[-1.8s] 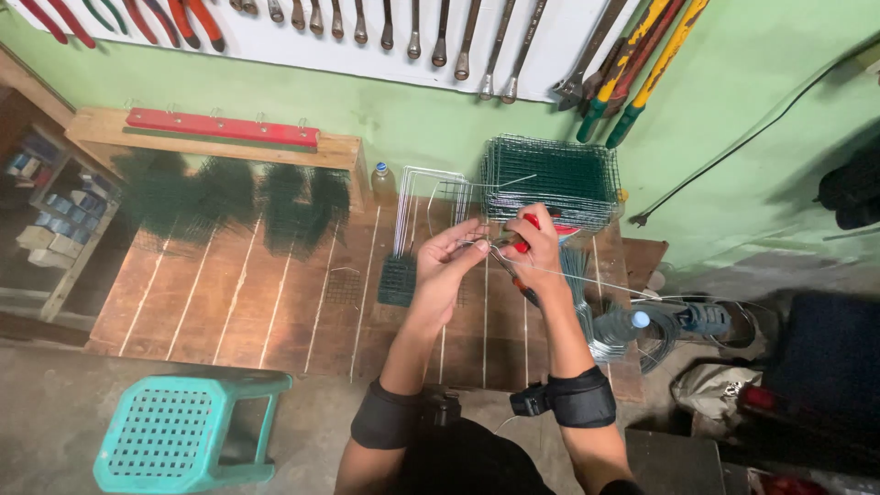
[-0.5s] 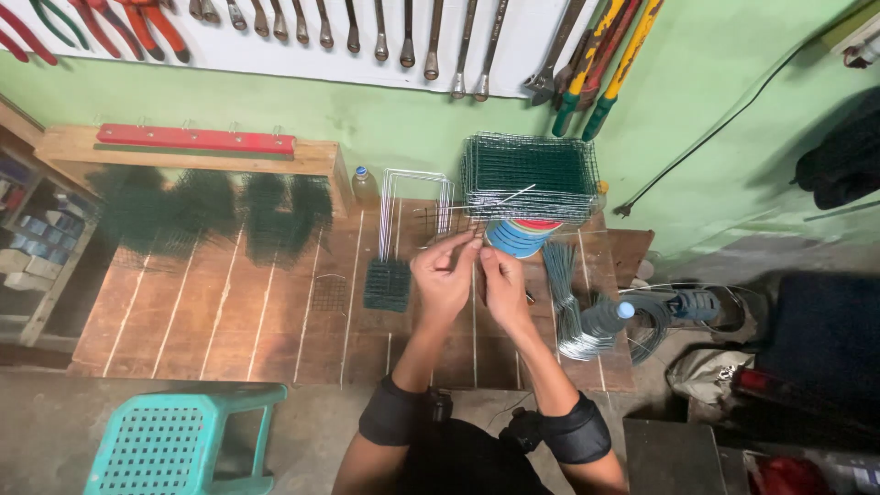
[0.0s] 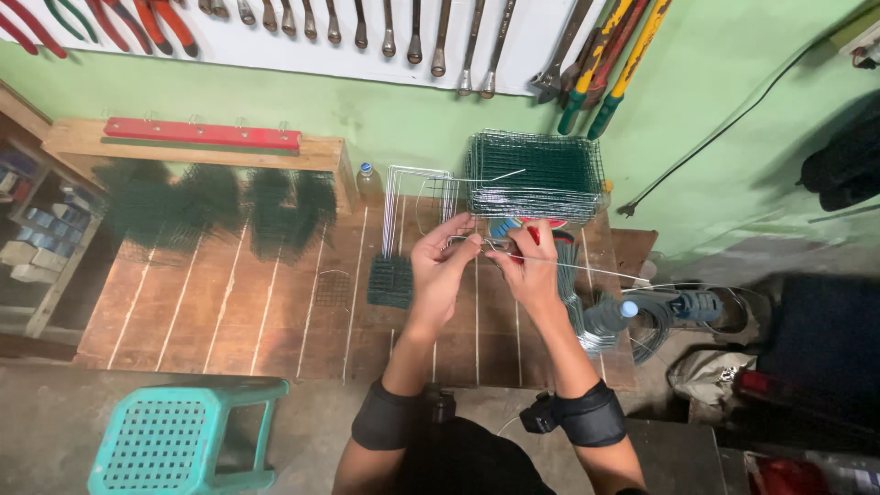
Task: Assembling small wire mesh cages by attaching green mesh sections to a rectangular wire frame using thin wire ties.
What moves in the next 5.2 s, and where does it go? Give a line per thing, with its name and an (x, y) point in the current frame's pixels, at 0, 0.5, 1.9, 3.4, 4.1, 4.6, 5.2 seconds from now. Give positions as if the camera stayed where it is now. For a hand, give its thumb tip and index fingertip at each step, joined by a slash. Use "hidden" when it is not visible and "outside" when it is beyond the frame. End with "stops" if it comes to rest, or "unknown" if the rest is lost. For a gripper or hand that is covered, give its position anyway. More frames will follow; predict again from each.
red-handled pliers: (520, 243) (519, 239) (508, 261) (461, 243) (461, 231) (463, 233) (453, 238)
bent wire frame with mesh piece: (465, 210) (481, 216) (474, 214) (402, 190) (407, 188) (409, 185) (408, 198)
left hand: (475, 240)/(468, 215) (478, 243)/(475, 218) (484, 244)/(470, 213) (403, 220)/(396, 197) (406, 218)/(400, 194) (412, 216)/(401, 188) (413, 226)/(400, 200)
right hand: (486, 254)/(508, 235) (495, 256)/(512, 235) (489, 258)/(494, 246) (452, 223)/(449, 227) (440, 216)/(439, 219) (436, 219)/(440, 221) (425, 232)/(425, 226)

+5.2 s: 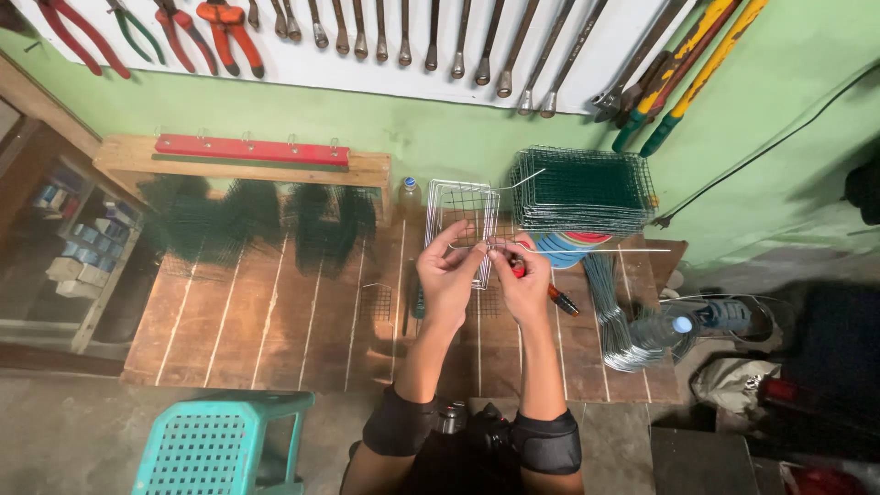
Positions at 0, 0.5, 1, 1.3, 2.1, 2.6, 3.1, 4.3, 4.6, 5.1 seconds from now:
bent wire frame with mesh piece: (474, 220) (478, 224) (484, 225) (489, 228) (501, 233) (487, 224) (490, 226) (482, 225) (491, 228) (497, 229)
left hand: (481, 248)/(465, 222) (486, 253)/(469, 232) (488, 255)/(475, 235) (490, 255)/(481, 232) (489, 253)/(487, 240) (497, 258)/(482, 226) (498, 257)/(484, 223) (494, 252)/(479, 226) (501, 260)/(485, 222) (504, 263)/(492, 226)
right hand: (490, 253)/(490, 247) (494, 257)/(497, 251) (494, 260)/(499, 256) (498, 258)/(501, 255) (501, 251)/(505, 256) (505, 262)/(506, 251) (505, 257)/(508, 250) (505, 271)/(496, 268) (513, 263)/(518, 252) (510, 257)/(514, 245)

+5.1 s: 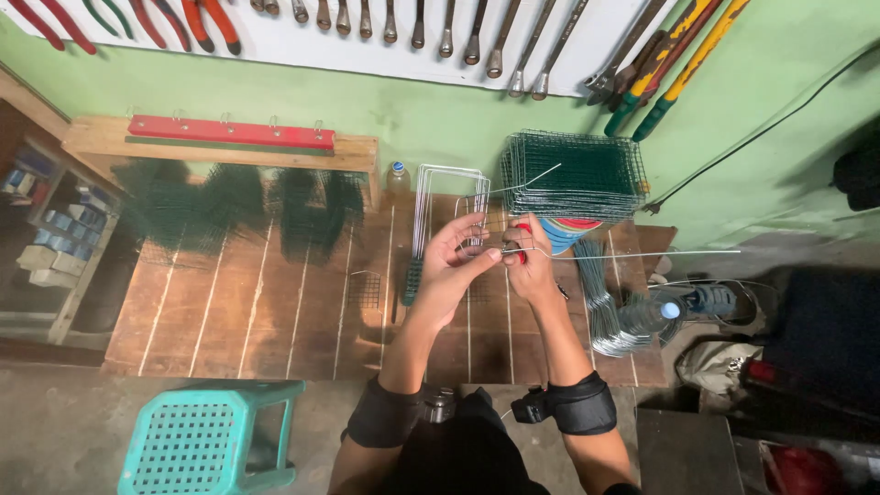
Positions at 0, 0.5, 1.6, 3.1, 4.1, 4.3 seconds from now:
red-handled pliers: (518, 247) (508, 253) (527, 248) (529, 254) (542, 257) (544, 257)
bent wire frame with mesh piece: (488, 220) (490, 222) (506, 240) (495, 241) (495, 218) (496, 219)
left hand: (495, 255)/(483, 216) (492, 253)/(480, 221) (491, 264)/(494, 229) (494, 259)/(480, 244) (476, 258)/(462, 218) (470, 259)/(466, 226)
right hand: (501, 248)/(505, 236) (501, 255)/(496, 248) (505, 279)/(521, 248) (502, 261)/(517, 255) (526, 240)/(519, 248) (528, 241)/(523, 251)

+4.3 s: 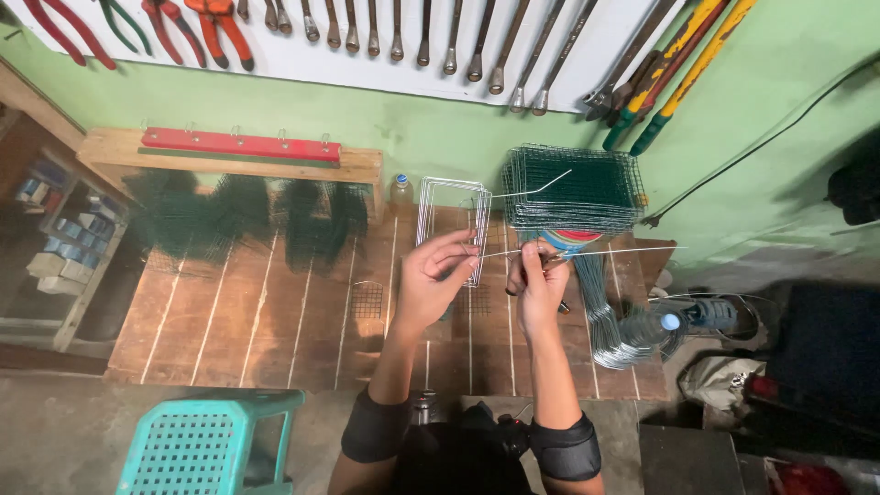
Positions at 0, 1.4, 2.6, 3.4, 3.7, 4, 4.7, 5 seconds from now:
red-handled pliers: (545, 261) (540, 253) (498, 266) (497, 268) (516, 259) (520, 256) (507, 262) (501, 269)
left hand: (473, 263)/(469, 231) (483, 268)/(483, 239) (487, 259)/(483, 234) (477, 254)/(480, 240) (486, 263)/(486, 235) (489, 268)/(496, 242) (493, 264)/(493, 238) (488, 260)/(490, 240)
right hand: (529, 245)/(524, 255) (529, 244)/(525, 247) (500, 265)/(489, 287) (488, 263)/(488, 276) (490, 268)/(504, 249) (499, 270)/(508, 249) (500, 261)/(506, 269) (495, 265)/(494, 282)

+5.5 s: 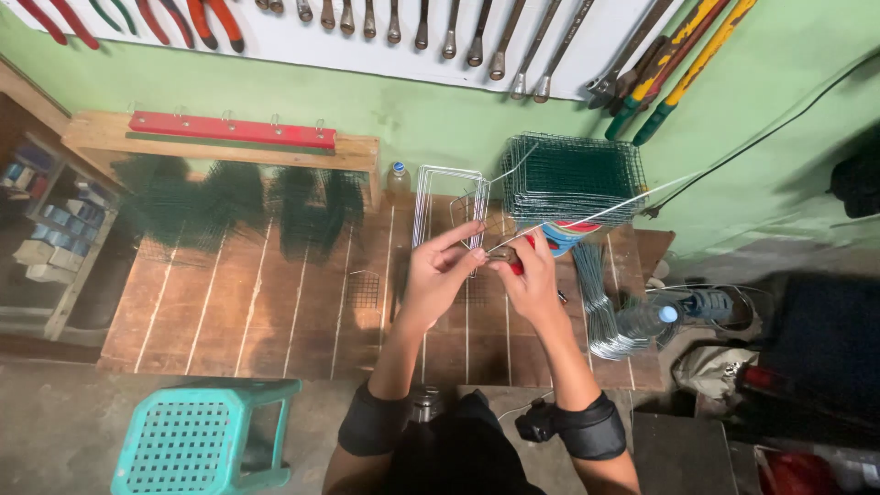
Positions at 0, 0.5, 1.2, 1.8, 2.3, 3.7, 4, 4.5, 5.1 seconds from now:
red-handled pliers: (516, 256) (519, 250) (514, 256) (516, 269) (538, 249) (566, 246) (573, 248) (572, 252) (546, 250)
bent wire frame with mesh piece: (484, 220) (505, 232) (505, 230) (476, 216) (483, 214) (534, 211) (543, 213) (539, 210) (517, 211)
left hand: (481, 256)/(479, 224) (480, 257)/(489, 236) (479, 258)/(487, 235) (475, 252)/(474, 223) (471, 253)/(464, 222) (520, 251)/(511, 218) (522, 252)/(511, 218) (525, 249)/(505, 215) (510, 239)/(498, 220)
right hand: (490, 264)/(504, 243) (494, 268)/(510, 244) (492, 270)/(505, 252) (491, 265)/(507, 256) (521, 234)/(519, 240) (553, 237)/(553, 250) (559, 241)/(560, 254) (551, 240)/(550, 247) (526, 239)/(534, 254)

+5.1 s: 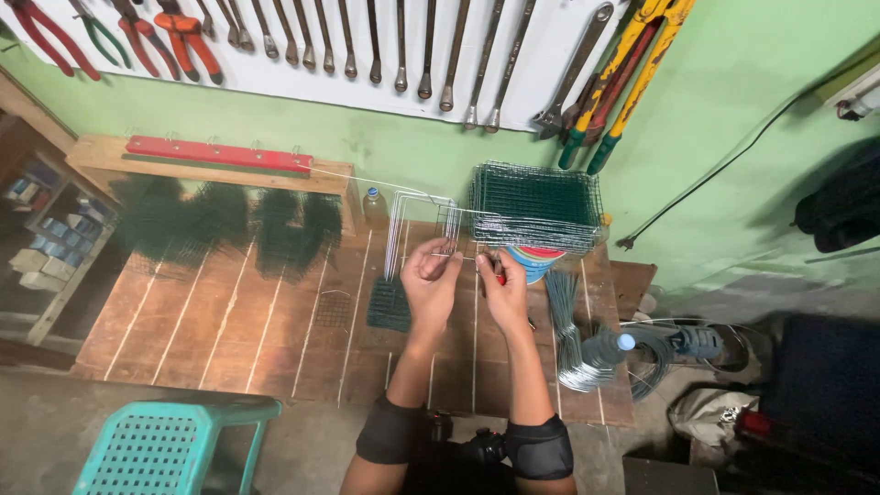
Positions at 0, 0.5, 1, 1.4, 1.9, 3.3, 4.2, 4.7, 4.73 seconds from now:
red-handled pliers: (498, 269) (474, 268) (439, 276) (424, 276) (419, 284) (444, 275) (423, 278) stops
bent wire frame with mesh piece: (467, 231) (434, 230) (404, 244) (394, 242) (390, 251) (410, 249) (400, 225) stops
left hand: (458, 257)/(448, 239) (431, 254)/(421, 235) (391, 262)/(389, 240) (373, 266)/(372, 240) (364, 274)/(367, 260) (398, 272)/(392, 264) (391, 254)/(394, 240) (401, 252)/(399, 238) (401, 252)/(398, 238)
right hand: (478, 258)/(487, 273) (455, 256)/(462, 269) (419, 267)/(425, 282) (404, 268)/(409, 281) (398, 275)/(403, 287) (429, 271)/(430, 280) (413, 274)/(410, 286) (420, 263)/(419, 282) (420, 262)/(419, 282)

